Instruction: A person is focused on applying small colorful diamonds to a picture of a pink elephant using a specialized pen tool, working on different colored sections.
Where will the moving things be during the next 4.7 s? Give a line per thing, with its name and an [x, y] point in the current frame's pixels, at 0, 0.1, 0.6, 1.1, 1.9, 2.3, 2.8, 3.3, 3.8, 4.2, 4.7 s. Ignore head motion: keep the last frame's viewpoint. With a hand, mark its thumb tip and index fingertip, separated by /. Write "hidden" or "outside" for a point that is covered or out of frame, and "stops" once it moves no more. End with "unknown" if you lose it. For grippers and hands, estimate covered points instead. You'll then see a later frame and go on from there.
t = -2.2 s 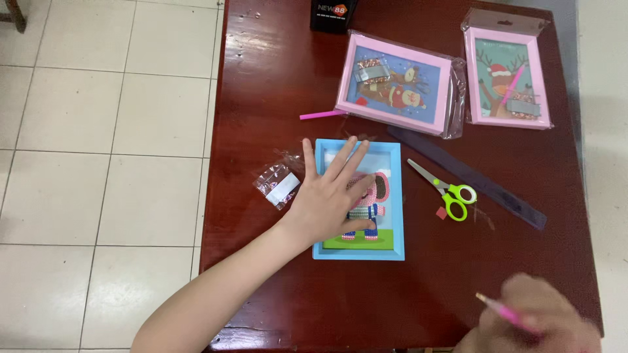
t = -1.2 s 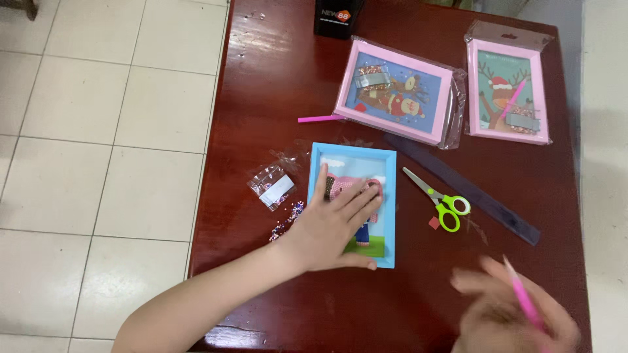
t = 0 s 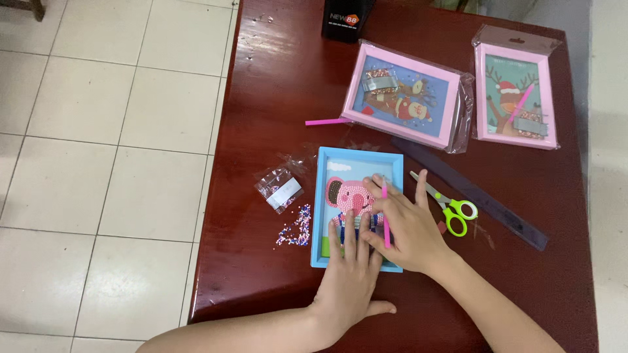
pink diamond painting pen: [386, 214] [386, 213] [386, 210] [378, 218] [287, 232] [287, 228] [291, 225] [395, 176] [399, 172] [396, 172] [393, 174]
left hand: [395, 310]/[376, 232] [395, 310]/[377, 231] [392, 310]/[376, 229] [390, 311]/[375, 231] [395, 302]/[381, 228] [398, 300]/[382, 227] [398, 300]/[384, 227] stops
right hand: [361, 231]/[372, 216] [362, 231]/[370, 216] [359, 226]/[372, 212] [354, 228]/[366, 218] [263, 233]/[263, 237] [264, 229]/[269, 237] [268, 226]/[273, 236] [376, 171]/[364, 188] [385, 166]/[374, 179] [381, 166]/[373, 180] [378, 168]/[373, 182]

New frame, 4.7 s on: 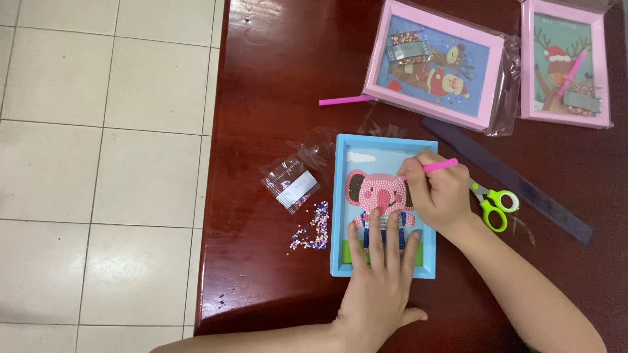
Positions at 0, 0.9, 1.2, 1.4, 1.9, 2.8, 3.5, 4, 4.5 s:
pink diamond painting pen: [430, 168] [432, 171] [432, 171] [430, 172] [441, 173] [431, 180] [423, 199] [340, 239] [334, 244]
right hand: [411, 161]/[403, 176] [412, 165]/[400, 178] [413, 166]/[402, 176] [411, 166]/[401, 178] [417, 166]/[404, 178] [413, 172]/[396, 167] [394, 199]/[375, 197] [314, 236]/[310, 240] [309, 243]/[302, 244]

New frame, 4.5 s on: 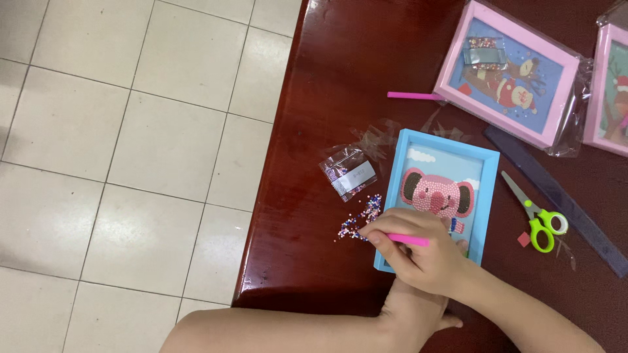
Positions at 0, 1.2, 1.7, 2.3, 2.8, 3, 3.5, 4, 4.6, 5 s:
pink diamond painting pen: [398, 238] [393, 238] [401, 233] [405, 238] [448, 206] [456, 195] [433, 213] [432, 214] [493, 209] [499, 235]
left hand: [462, 314]/[464, 246] [462, 315]/[465, 244] [461, 314]/[460, 243] [461, 318]/[453, 250] [476, 332]/[454, 244] [431, 278]/[403, 233] [384, 217]/[374, 211] [375, 214]/[370, 211] [369, 218]/[368, 213] [377, 222]/[374, 216]
right hand: [373, 234]/[362, 234] [369, 236]/[358, 236] [378, 229]/[363, 235] [375, 232]/[365, 221] [432, 198]/[409, 202] [440, 187]/[417, 192] [413, 210]/[393, 208] [412, 211]/[391, 210] [472, 200]/[443, 200] [469, 218]/[452, 208]

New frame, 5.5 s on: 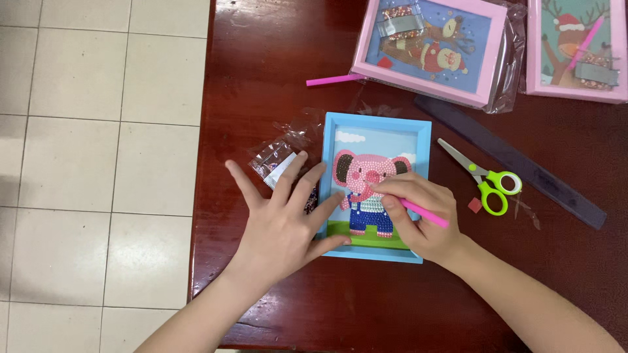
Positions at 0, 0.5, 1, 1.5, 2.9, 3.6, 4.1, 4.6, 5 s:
pink diamond painting pen: [413, 208] [415, 209] [414, 206] [410, 207] [334, 187] [333, 186] [331, 187] [354, 171] [445, 156]
left hand: [355, 241]/[340, 195] [327, 202]/[323, 217] [353, 233]/[335, 202] [350, 222]/[332, 197] [282, 186]/[287, 188] [280, 178]/[285, 174] [282, 177]/[286, 173] [287, 180]/[282, 189] [320, 201]/[312, 175]
right hand: [386, 198]/[375, 190] [387, 199]/[375, 191] [387, 197]/[376, 189] [382, 198]/[372, 192] [310, 188]/[305, 192] [308, 187]/[303, 193] [306, 189]/[303, 194] [333, 173]/[319, 189] [425, 148]/[408, 157]

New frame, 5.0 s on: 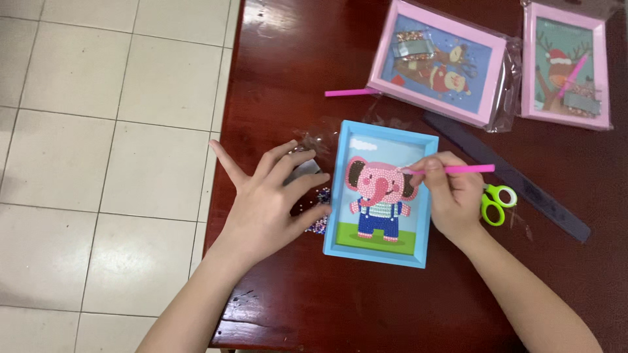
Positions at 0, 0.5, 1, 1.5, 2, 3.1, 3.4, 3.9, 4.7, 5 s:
pink diamond painting pen: [447, 170] [432, 175] [429, 174] [430, 176] [439, 171] [419, 181] [419, 199] [325, 232] [321, 235] [319, 234]
left hand: [331, 207]/[325, 181] [337, 217]/[335, 180] [335, 219]/[335, 180] [336, 220]/[335, 181] [336, 219]/[336, 181] [325, 201]/[337, 182] [324, 197]/[336, 181] [321, 190]/[318, 160] [314, 186]/[310, 159] [313, 184]/[308, 159]
right hand: [429, 162]/[412, 169] [412, 165]/[401, 169] [409, 166]/[399, 170] [408, 166]/[398, 171] [415, 162]/[403, 167] [402, 169]/[392, 165] [395, 183]/[386, 175] [299, 231]/[296, 236] [297, 234]/[308, 245] [296, 234]/[304, 242]

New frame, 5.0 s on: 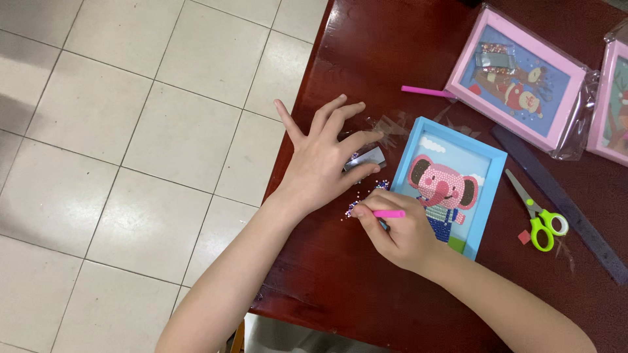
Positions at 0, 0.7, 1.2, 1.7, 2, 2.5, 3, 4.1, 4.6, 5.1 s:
pink diamond painting pen: [380, 214] [380, 213] [381, 212] [394, 202] [398, 197] [389, 211] [388, 212] [386, 212] [410, 194] [513, 170]
left hand: [379, 166]/[379, 140] [379, 164]/[379, 141] [378, 164]/[378, 141] [380, 180]/[381, 140] [377, 179]/[381, 141] [376, 180]/[379, 138] [376, 180]/[379, 139] [375, 180]/[379, 140] [381, 186]/[385, 146] [389, 185]/[388, 159]
right hand: [359, 209]/[361, 219] [358, 208]/[352, 213] [359, 206]/[350, 208] [368, 195]/[362, 206] [377, 192]/[368, 200] [366, 204]/[366, 215] [362, 206]/[359, 211] [362, 205]/[363, 213] [390, 191]/[373, 206] [497, 159]/[471, 169]

